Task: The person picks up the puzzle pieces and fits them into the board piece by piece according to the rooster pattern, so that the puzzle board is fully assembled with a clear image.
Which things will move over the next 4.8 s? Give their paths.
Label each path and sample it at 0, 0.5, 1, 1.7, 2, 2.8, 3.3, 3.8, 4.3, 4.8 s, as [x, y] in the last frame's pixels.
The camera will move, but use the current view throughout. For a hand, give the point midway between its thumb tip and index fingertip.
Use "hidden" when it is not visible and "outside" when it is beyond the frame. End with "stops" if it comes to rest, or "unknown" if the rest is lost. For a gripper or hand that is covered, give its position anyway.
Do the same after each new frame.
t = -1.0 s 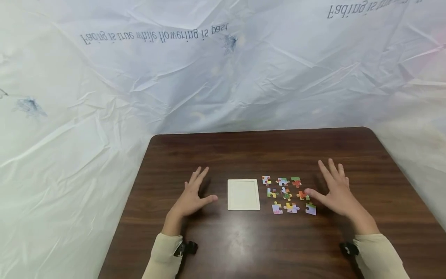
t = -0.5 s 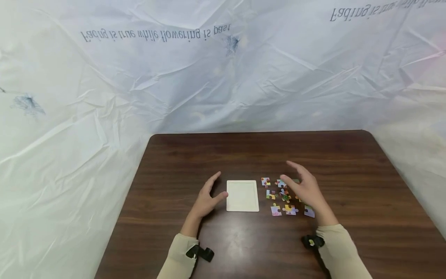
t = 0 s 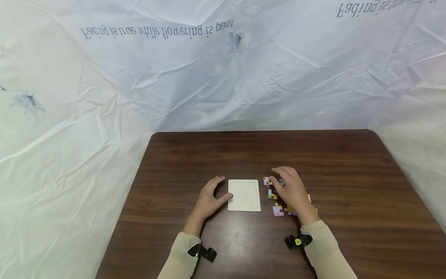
pink and yellow corner puzzle piece: [268, 181] [266, 181] [265, 182] [265, 183] [264, 182] [262, 183] [257, 183] [253, 184] [248, 184] [242, 186]
left hand: [230, 188] [234, 194] [234, 196] unknown
right hand: [273, 175] [268, 182] [266, 184] [264, 184] [264, 185] [261, 186] [256, 188] [251, 190] [247, 190] [241, 192]

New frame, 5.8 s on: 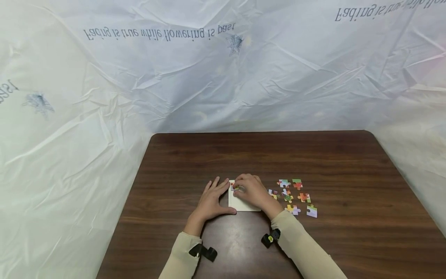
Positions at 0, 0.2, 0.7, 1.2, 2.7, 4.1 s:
right hand: [233, 193] [233, 193] [233, 192] [233, 192] [264, 181] [287, 182]

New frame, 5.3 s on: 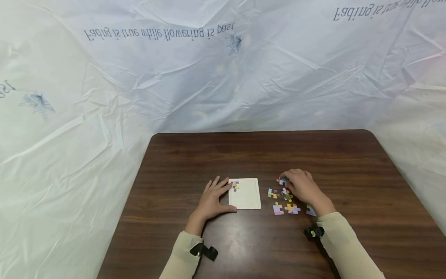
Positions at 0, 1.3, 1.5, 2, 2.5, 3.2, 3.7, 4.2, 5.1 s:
light blue and pink edge puzzle piece: [282, 181] [276, 178] [273, 178] [266, 178] [259, 178] [247, 181] [242, 184] stops
right hand: [286, 183] [280, 180] [277, 180] [269, 180] [262, 182] [248, 183] [243, 188] stops

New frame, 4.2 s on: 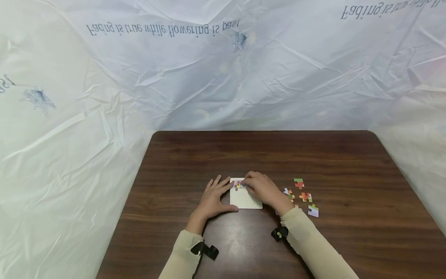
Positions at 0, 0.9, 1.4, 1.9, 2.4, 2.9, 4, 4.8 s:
right hand: [245, 188] [244, 189] [248, 185] [266, 180] [288, 178] [297, 182] [297, 186] [293, 184]

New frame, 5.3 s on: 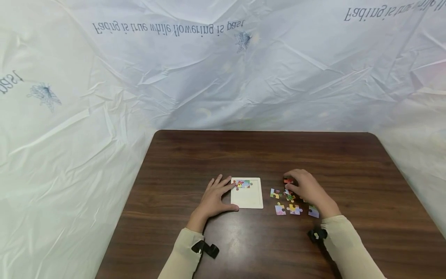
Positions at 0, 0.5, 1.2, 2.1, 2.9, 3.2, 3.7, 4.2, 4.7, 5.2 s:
green and red corner puzzle piece: [288, 181] [279, 182] [267, 182] [255, 184] stops
right hand: [288, 182] [279, 184] [266, 185] [254, 189] [253, 191] [253, 190] [253, 189] [253, 189] [254, 187] [264, 184]

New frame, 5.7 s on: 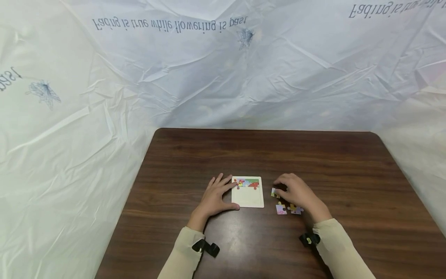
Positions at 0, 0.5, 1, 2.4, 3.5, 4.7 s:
lavender, green and yellow edge puzzle piece: [275, 192] [276, 192] [275, 192] [255, 192] [240, 192] [238, 192]
right hand: [276, 189] [279, 196] [280, 197] [258, 194] [242, 194] [240, 194]

